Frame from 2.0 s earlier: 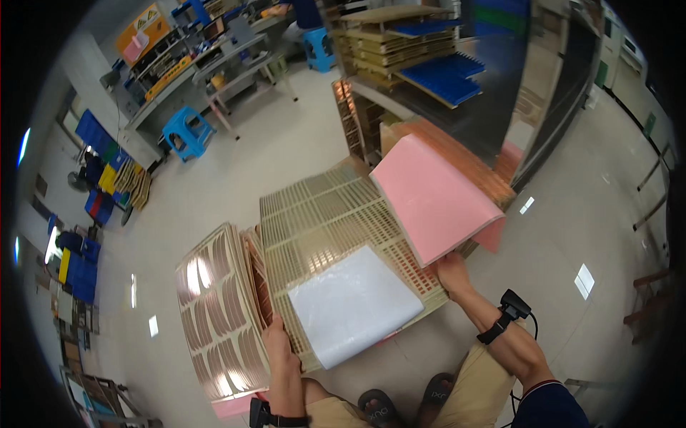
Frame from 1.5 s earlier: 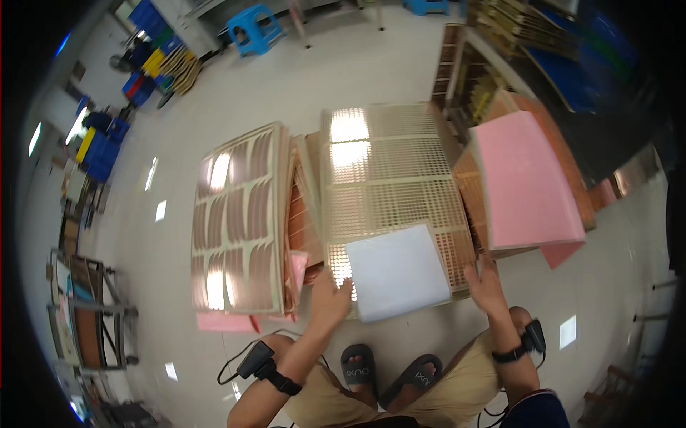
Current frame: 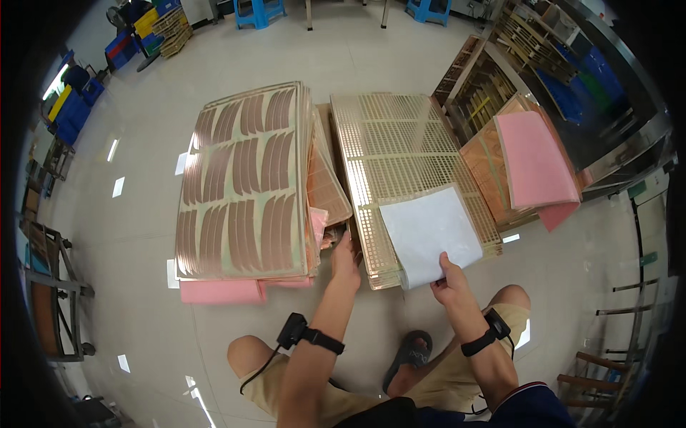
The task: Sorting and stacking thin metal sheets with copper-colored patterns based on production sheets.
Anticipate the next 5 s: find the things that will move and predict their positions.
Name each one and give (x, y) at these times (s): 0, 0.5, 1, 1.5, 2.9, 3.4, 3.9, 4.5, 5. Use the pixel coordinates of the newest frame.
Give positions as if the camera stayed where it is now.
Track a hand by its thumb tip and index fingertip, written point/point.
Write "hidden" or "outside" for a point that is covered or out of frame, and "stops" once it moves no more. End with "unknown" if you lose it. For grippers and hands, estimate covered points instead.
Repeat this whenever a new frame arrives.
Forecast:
pink production sheet in plastic sleeve: (222, 291) (222, 291) (222, 291) (222, 291) (222, 291) (222, 291) (222, 291) (201, 297) (210, 352)
left hand: (348, 230)/(356, 231) (341, 209)/(357, 216) (363, 232)/(368, 241) (336, 230)/(344, 196) (317, 259)/(317, 214) (267, 292)/(250, 257) (178, 235)/(170, 233) (181, 299)/(170, 283) (205, 403)/(193, 382)
right hand: (445, 251)/(439, 254) (439, 260)/(434, 263) (443, 259)/(436, 262) (444, 259)/(437, 261) (421, 274)/(417, 276) (372, 321)/(359, 327) (345, 312)/(339, 305) (251, 328)/(264, 307) (262, 343)/(261, 343)

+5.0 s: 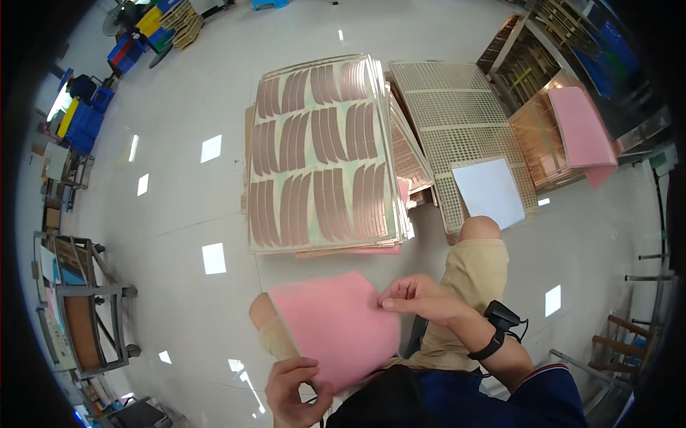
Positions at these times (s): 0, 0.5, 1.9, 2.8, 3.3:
pink production sheet in plastic sleeve: (334, 326) (370, 324) (392, 302) (470, 224) (500, 258)
left hand: (332, 386)/(316, 365) (447, 363)/(442, 321) (287, 352)/(308, 326) (319, 295)/(310, 277) (387, 247)/(404, 226)
right hand: (386, 305)/(376, 306) (448, 281)/(383, 297) (425, 312)/(413, 306) (503, 250)/(493, 248) (527, 278)/(516, 283)

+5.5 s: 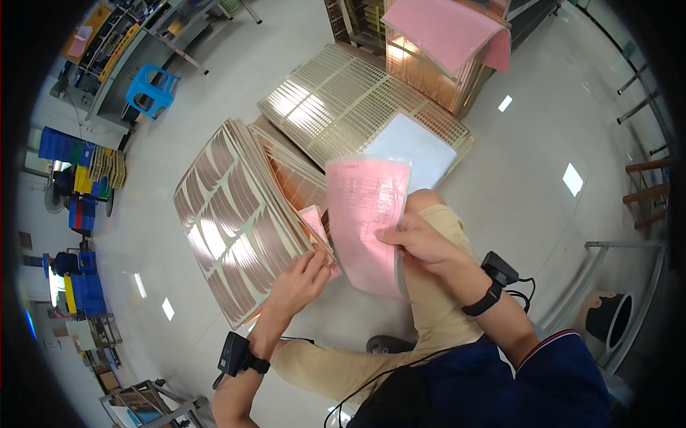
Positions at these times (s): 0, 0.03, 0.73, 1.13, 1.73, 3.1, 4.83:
pink production sheet in plastic sleeve: (367, 223) (366, 226) (344, 218) (329, 225) (332, 225) (339, 233) (339, 233)
left hand: (320, 275)/(320, 270) (320, 275)/(320, 269) (320, 275)/(323, 271) (309, 267)/(298, 246) (223, 278)/(227, 287) unknown
right hand: (382, 235)/(376, 236) (380, 234)/(375, 235) (366, 229)/(362, 229) (373, 258)/(378, 250) (364, 233)/(375, 219) unknown

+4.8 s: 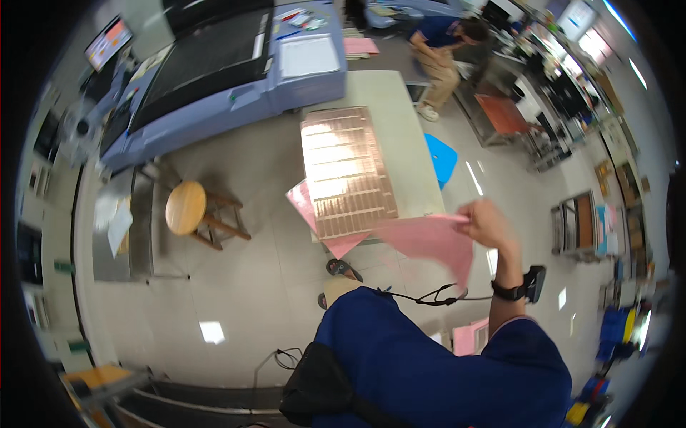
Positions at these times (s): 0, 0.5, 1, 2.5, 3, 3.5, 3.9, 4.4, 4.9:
pink production sheet in plastic sleeve: (429, 244) (267, 270) (232, 300) (105, 172) (136, 110) (200, 127) (315, 189) (319, 122) (333, 116)
right hand: (461, 228)/(463, 224) (382, 189)/(381, 129) (344, 296)/(331, 284) (159, 170)/(164, 180) (158, 184)/(174, 175) (222, 197)/(223, 201) (301, 218)/(303, 219) (298, 133)/(296, 134) (304, 151)/(297, 160)

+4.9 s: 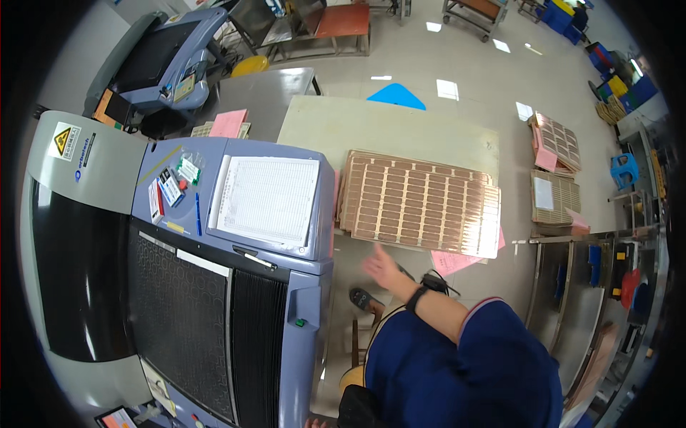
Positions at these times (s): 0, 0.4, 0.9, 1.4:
metal sheet with rectangular copper pattern: (422, 205) (429, 204) (341, 262) outside
left hand: (313, 427)/(312, 422) (284, 404)/(276, 394) outside/(266, 418) outside
right hand: (378, 243)/(372, 254) (431, 233)/(425, 238) (445, 330)/(428, 304) (385, 408)/(363, 388)

